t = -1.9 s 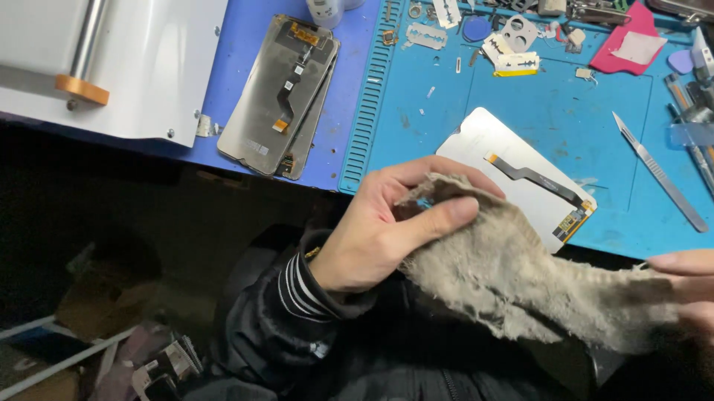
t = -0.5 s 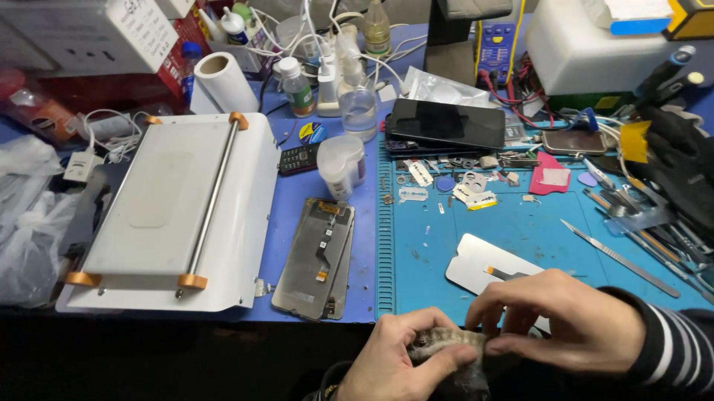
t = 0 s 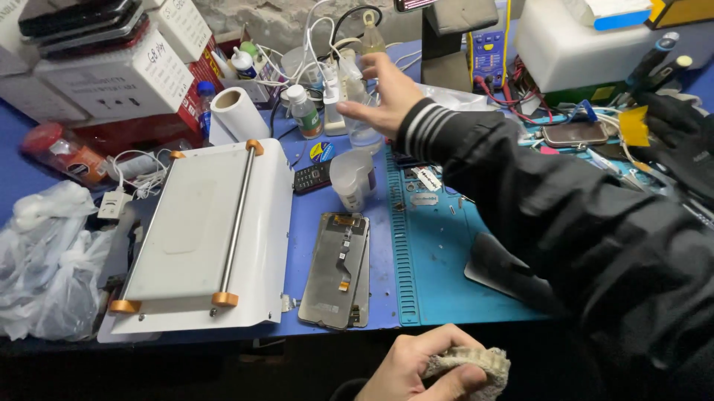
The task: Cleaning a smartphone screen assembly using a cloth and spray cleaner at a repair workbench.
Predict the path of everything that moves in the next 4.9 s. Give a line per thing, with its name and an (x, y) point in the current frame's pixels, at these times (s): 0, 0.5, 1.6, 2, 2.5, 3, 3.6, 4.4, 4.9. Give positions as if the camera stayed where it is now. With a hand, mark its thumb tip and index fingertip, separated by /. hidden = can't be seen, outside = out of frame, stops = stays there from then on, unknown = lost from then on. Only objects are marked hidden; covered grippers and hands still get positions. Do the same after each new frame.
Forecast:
gray cleaning cloth: (474, 370) (414, 377) (342, 331) (365, 322) (395, 349) (403, 348) (441, 342) (475, 340) (632, 329)
clear spray bottle: (357, 111) (379, 86) (459, 381) (474, 373) (362, 78) (364, 102) (366, 114) stops
left hand: (482, 365)/(483, 360) (388, 371)/(409, 345) (326, 301)/(321, 343) (350, 302)/(373, 284) (395, 340)/(403, 320) (401, 333)/(415, 325) (423, 324)/(449, 321) (464, 319)/(480, 332) (581, 329)/(597, 303)
right hand: (335, 108)/(360, 63) (371, 49)/(382, 43) (433, 357)/(430, 373) (457, 333)/(438, 359) (357, 43)/(352, 38) (350, 81)/(350, 49) (436, 356)/(432, 395) (513, 344)/(496, 336) (630, 308)/(613, 301)

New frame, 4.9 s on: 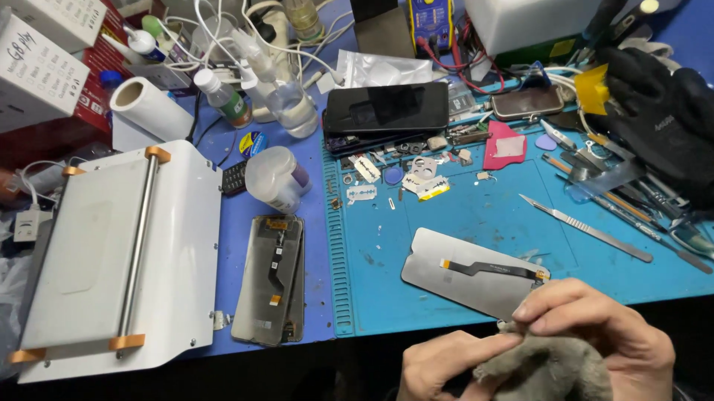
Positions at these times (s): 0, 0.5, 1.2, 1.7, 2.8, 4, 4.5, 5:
gray cleaning cloth: (552, 368) (658, 323) (590, 281) (589, 259) (501, 302) (505, 291) (507, 307) (508, 306)
phone screen assembly with flex cable: (474, 274) (474, 274) (473, 284) (473, 286) (418, 258) (398, 250) (399, 250) (405, 249)
left hand: (503, 365)/(518, 336) (459, 302)/(461, 286) (471, 308)/(447, 231) (467, 325)/(435, 250) (444, 247)/(400, 225) (404, 241)/(365, 219) (408, 246)/(365, 229) (415, 248)/(371, 223)
right hand: (548, 347)/(537, 331) (674, 276)/(642, 266) (559, 271)/(578, 258) (590, 251)/(566, 231) (488, 297)/(474, 290) (476, 274)/(475, 268) (479, 293)/(479, 292) (483, 300)/(485, 293)

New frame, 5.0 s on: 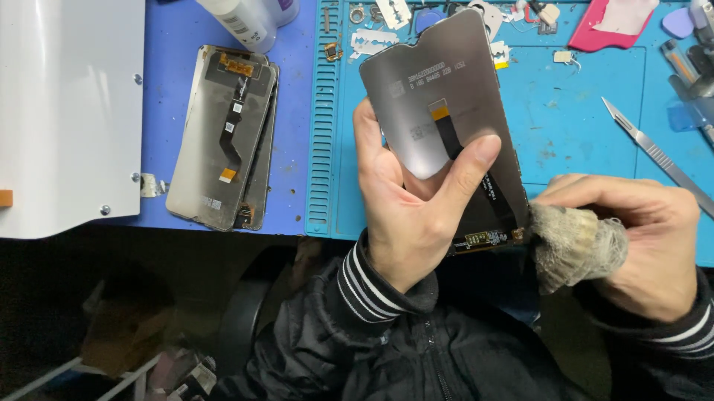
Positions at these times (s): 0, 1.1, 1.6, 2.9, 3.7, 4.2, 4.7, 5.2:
gray cleaning cloth: (575, 245) (559, 235) (551, 240) (559, 241) (574, 222) (571, 220) (583, 207) (564, 225)
phone screen assembly with flex cable: (448, 136) (453, 136) (424, 129) (422, 129) (457, 138) (487, 153) (483, 151) (489, 152)
left hand: (490, 147)/(419, 84) (497, 142)/(444, 99) (461, 121)/(397, 69) (454, 117)/(387, 60) (496, 135)/(445, 90) (527, 163)/(484, 113) (525, 157)/(476, 102) (533, 151)/(489, 100)
right hand: (544, 231)/(542, 218) (517, 217)/(532, 213) (512, 222)/(522, 219) (517, 223)/(524, 226) (532, 190)/(542, 187) (539, 189)/(550, 188) (546, 170)/(558, 165) (532, 198)/(538, 199)

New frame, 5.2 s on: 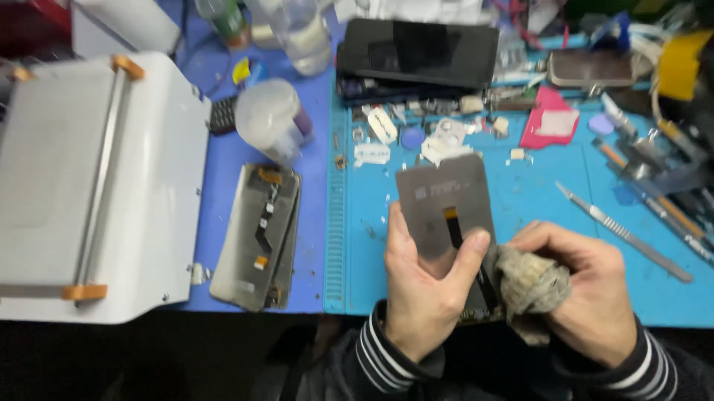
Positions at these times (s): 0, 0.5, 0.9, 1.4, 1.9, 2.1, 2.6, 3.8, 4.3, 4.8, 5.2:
gray cleaning cloth: (531, 287) (523, 281) (530, 283) (535, 277) (539, 276) (540, 276) (552, 277) (576, 253) (580, 254) (580, 254) (549, 274)
phone screen assembly with flex cable: (452, 232) (453, 234) (457, 230) (468, 238) (471, 233) (472, 232) (451, 222) (510, 262) (509, 263) (508, 266) (494, 246)
left hand: (482, 230)/(447, 196) (483, 225)/(448, 190) (488, 224)/(450, 185) (501, 234)/(463, 200) (501, 235)/(465, 202) (503, 240)/(465, 207) (474, 215)/(440, 173) (538, 275)/(517, 227) (538, 275)/(519, 230) (537, 277)/(517, 235) (525, 255)/(497, 211)
right hand: (501, 266)/(507, 267) (493, 262)/(502, 264) (497, 269)/(507, 270) (502, 261)/(511, 257) (505, 252)/(514, 255) (506, 253)/(515, 253) (508, 269)/(523, 257) (554, 221)/(570, 216) (555, 219)/(568, 220) (556, 219)/(573, 221) (514, 249)/(538, 257)

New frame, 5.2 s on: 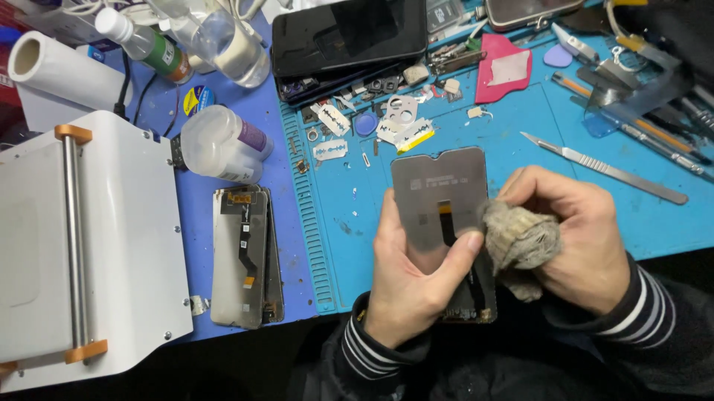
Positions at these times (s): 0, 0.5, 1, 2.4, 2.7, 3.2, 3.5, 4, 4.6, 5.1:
gray cleaning cloth: (519, 241) (525, 234) (557, 201) (532, 225) (519, 237) (517, 244) (518, 248) (522, 226) (517, 233) (525, 230)
phone screen assembly with flex cable: (446, 228) (452, 242) (465, 247) (370, 231) (376, 231) (373, 233) (374, 234) (397, 236) (384, 241) (398, 241)
left hand: (477, 232)/(444, 191) (484, 236)/(458, 182) (498, 243)/(468, 194) (411, 219)/(382, 177) (423, 222)/(417, 199) (430, 223)/(429, 212) (431, 224)/(436, 206) (457, 222)/(471, 201) (445, 224)/(473, 219) (470, 230)/(485, 253)
right hand: (480, 222)/(505, 226) (493, 218)/(509, 220) (530, 187)/(538, 172) (496, 201)/(499, 187) (477, 219)/(479, 177) (479, 224)/(484, 212) (480, 232)/(485, 217) (487, 214)/(495, 195) (483, 217)/(492, 207) (493, 207)/(500, 199)

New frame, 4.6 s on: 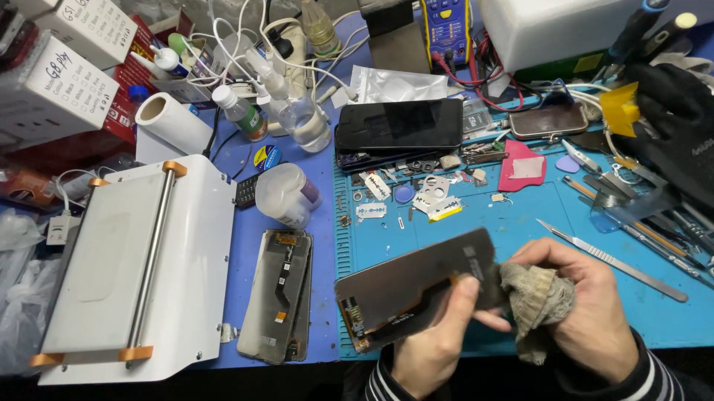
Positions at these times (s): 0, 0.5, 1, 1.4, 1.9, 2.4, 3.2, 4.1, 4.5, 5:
gray cleaning cloth: (535, 301) (543, 300) (535, 291) (531, 302) (533, 310) (534, 309) (521, 314) (540, 290) (540, 289) (546, 293)
phone screen assembly with flex cable: (418, 290) (428, 294) (404, 281) (413, 275) (411, 278) (414, 286) (403, 282) (431, 286) (432, 284) (437, 288)
left hand: (474, 281)/(497, 281) (494, 291)/(506, 316) (454, 267)/(477, 305) (463, 271)/(482, 282) (468, 279)/(481, 281) (476, 286)/(494, 303) (457, 268)/(478, 286) (491, 291)/(511, 311) (491, 288)/(507, 318) (497, 292)/(494, 355)
right hand: (505, 283)/(514, 275) (514, 276)/(520, 269) (511, 275)/(511, 259) (497, 291)/(498, 272) (501, 291)/(508, 289) (506, 289)/(517, 284) (488, 304)/(499, 297) (511, 278)/(524, 262) (508, 281)/(523, 261) (517, 277)/(534, 262)

